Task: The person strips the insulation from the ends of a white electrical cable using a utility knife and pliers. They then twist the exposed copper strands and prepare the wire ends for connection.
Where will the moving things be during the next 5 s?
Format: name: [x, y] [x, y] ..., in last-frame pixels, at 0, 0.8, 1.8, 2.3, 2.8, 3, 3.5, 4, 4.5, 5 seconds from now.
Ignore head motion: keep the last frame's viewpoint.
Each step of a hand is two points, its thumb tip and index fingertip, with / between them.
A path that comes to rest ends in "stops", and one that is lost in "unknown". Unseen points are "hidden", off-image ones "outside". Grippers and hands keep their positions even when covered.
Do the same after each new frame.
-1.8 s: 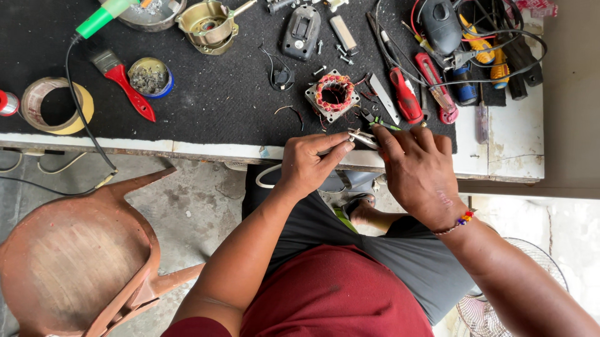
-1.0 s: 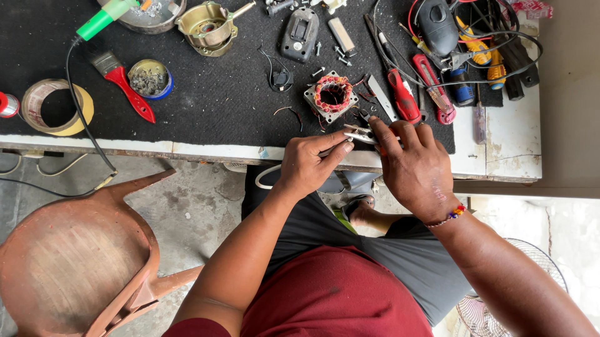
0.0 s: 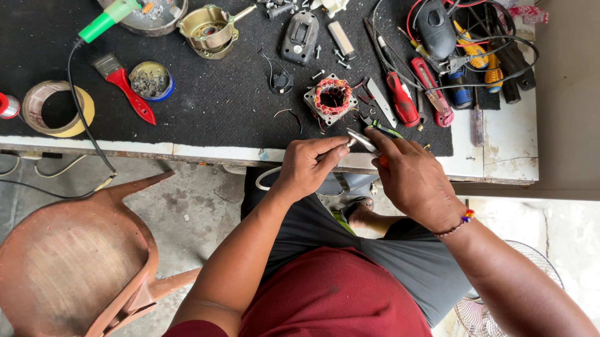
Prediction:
white electrical cable: [351, 142] [349, 140] [344, 138] [347, 139] [341, 150] [342, 149] [343, 144] [344, 134] [345, 135] [344, 140]
orange-handled long-nose pliers: [375, 153] [370, 158] [364, 156] [398, 131] [370, 141] [368, 141] [386, 129] [437, 123] [437, 127] [438, 130]
left hand: [345, 147]/[353, 135] [347, 147]/[349, 140] [338, 143]/[345, 142] [342, 143]/[347, 141] [340, 146]/[344, 151] [337, 144]/[344, 154] [339, 143]/[347, 151] [330, 139]/[344, 141] [336, 141]/[345, 134] [338, 141]/[346, 135]
right hand: [375, 162]/[371, 131] [371, 166]/[365, 134] [363, 162]/[358, 134] [371, 146]/[376, 110] [341, 160]/[346, 129] [344, 159]/[345, 132] [352, 144]/[360, 120] [425, 131]/[440, 112] [428, 131]/[439, 106] [350, 139]/[348, 133]

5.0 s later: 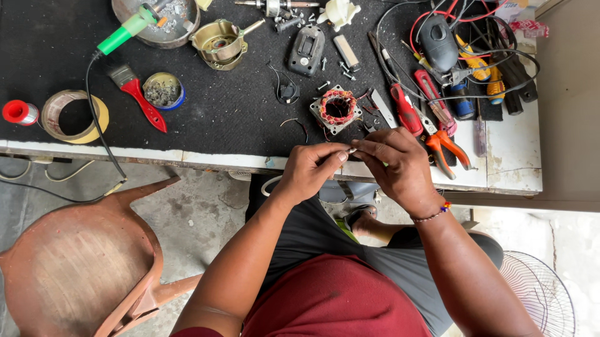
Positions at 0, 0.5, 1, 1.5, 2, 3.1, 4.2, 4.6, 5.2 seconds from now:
green and black wire cutters: [369, 130] [369, 130] [379, 144] [395, 153] [370, 154] [364, 156] [364, 164] [362, 163] [353, 161]
right hand: [356, 151]/[353, 145] [402, 122]/[409, 111] [374, 152]/[384, 128] [382, 165]/[388, 141] [357, 153]/[364, 144] [375, 149]/[358, 141] [368, 156]/[353, 140] [362, 162]/[356, 143] [353, 164]/[355, 139]

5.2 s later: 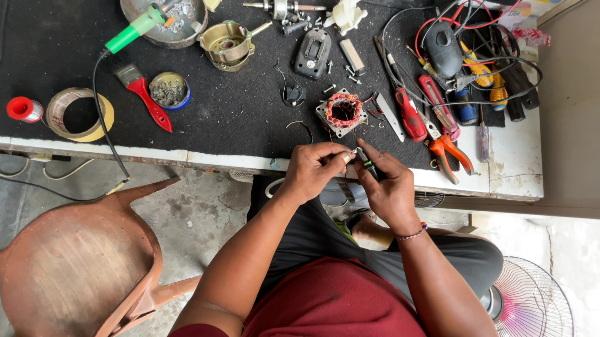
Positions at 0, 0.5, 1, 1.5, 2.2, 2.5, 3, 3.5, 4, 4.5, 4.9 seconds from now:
white electrical cable: [351, 154] [351, 154] [353, 157] [354, 158] [354, 153] [350, 160] [356, 151] [357, 153] [355, 155] [362, 167] [356, 155]
green and black wire cutters: [367, 163] [367, 162] [373, 165] [371, 164] [371, 166] [509, 123] [384, 163] [375, 165] [371, 162] [391, 159] [408, 157]
left hand: [348, 154]/[353, 152] [347, 154]/[353, 151] [350, 153]/[356, 151] [351, 156]/[357, 151] [354, 156]/[361, 151] [341, 166]/[350, 168] [351, 154]/[357, 148] [352, 156]/[357, 151] [354, 159]/[358, 152] [355, 173]/[362, 167] [351, 160]/[357, 155]
right hand: [357, 166]/[360, 141] [353, 165]/[361, 140] [366, 166]/[363, 141] [370, 164]/[363, 144] [362, 168]/[363, 139] [490, 124]/[520, 88] [368, 169]/[375, 149] [378, 162]/[368, 141] [378, 159]/[367, 137] [412, 147]/[414, 123] [388, 161]/[392, 146]

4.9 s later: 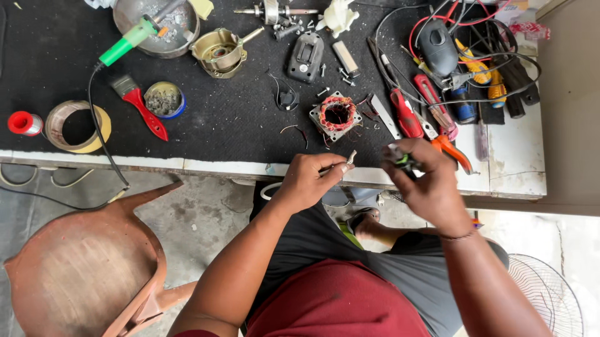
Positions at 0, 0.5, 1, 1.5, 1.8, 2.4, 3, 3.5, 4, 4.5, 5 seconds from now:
green and black wire cutters: [402, 160] [376, 162] [373, 164] [370, 167] [376, 168] [367, 166] [362, 164] [357, 163] [355, 164] [359, 168] [359, 170]
right hand: [383, 165]/[386, 150] [358, 166]/[359, 152] [357, 167]/[359, 154] [355, 158]/[364, 160] [357, 167]/[365, 160] [349, 170]/[350, 159] [362, 168]/[354, 143] [371, 167]/[350, 137] [372, 170]/[349, 142] [359, 173]/[345, 144] [352, 176]/[345, 146]

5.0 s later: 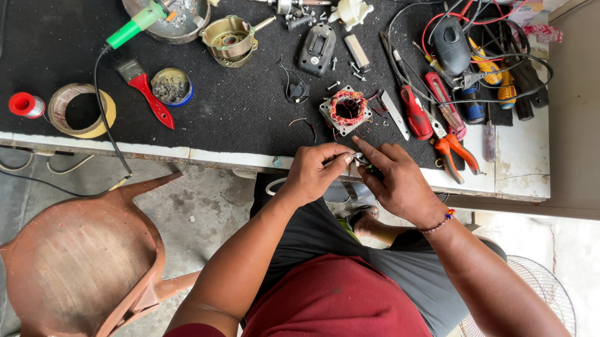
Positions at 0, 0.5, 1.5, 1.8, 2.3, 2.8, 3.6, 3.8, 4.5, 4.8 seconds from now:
white electrical cable: [355, 156] [357, 155] [348, 155] [349, 147] [349, 147] [347, 147] [349, 149] [349, 150] [340, 146] [340, 148]
green and black wire cutters: [368, 166] [370, 167] [568, 105] [457, 129] [456, 101] [440, 97] [443, 107] stops
left hand: [351, 154]/[358, 152] [352, 157]/[356, 154] [344, 157]/[349, 154] [342, 149]/[349, 147] [343, 149]/[350, 146] [342, 149]/[349, 147] [343, 148]/[350, 146] [344, 152]/[349, 150] [339, 145]/[345, 147] [336, 150]/[345, 155]
right hand: [360, 172]/[355, 141] [361, 170]/[359, 136] [528, 120]/[556, 73] [453, 141]/[441, 104] [456, 112]/[451, 102] [433, 94]/[436, 93] [354, 157]/[360, 144] [349, 151]/[352, 147] [409, 142]/[411, 142] [423, 151]/[411, 136]

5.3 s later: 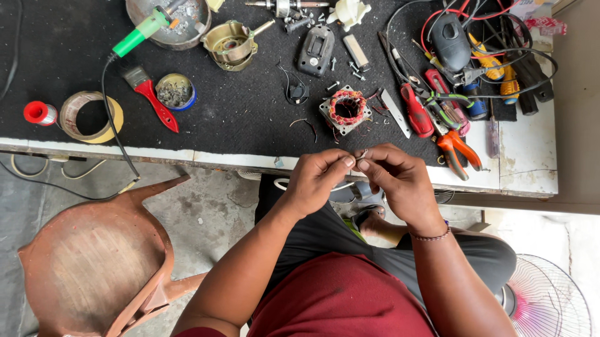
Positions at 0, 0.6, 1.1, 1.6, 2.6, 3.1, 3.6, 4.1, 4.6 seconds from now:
white electrical cable: [354, 161] [363, 173] [351, 165] [353, 162] [362, 176] [365, 181] [362, 180] [362, 177] [346, 161]
green and black wire cutters: [442, 103] [442, 103] [436, 102] [430, 149] [379, 186] [379, 192] [376, 192] [385, 181] [430, 87]
left hand: [350, 161]/[358, 165] [359, 179]/[369, 162] [345, 169]/[353, 168] [356, 163]/[358, 157] [360, 177]/[364, 173] [360, 181]/[368, 177] [360, 180]/[367, 174] [359, 177]/[365, 172] [345, 166]/[357, 152]
right hand: [362, 165]/[360, 158] [381, 170]/[377, 168] [431, 114]/[437, 86] [408, 153]/[408, 145] [366, 190]/[368, 169] [364, 202]/[360, 196] [362, 197]/[354, 196] [372, 186]/[366, 174] [419, 92]/[431, 63]

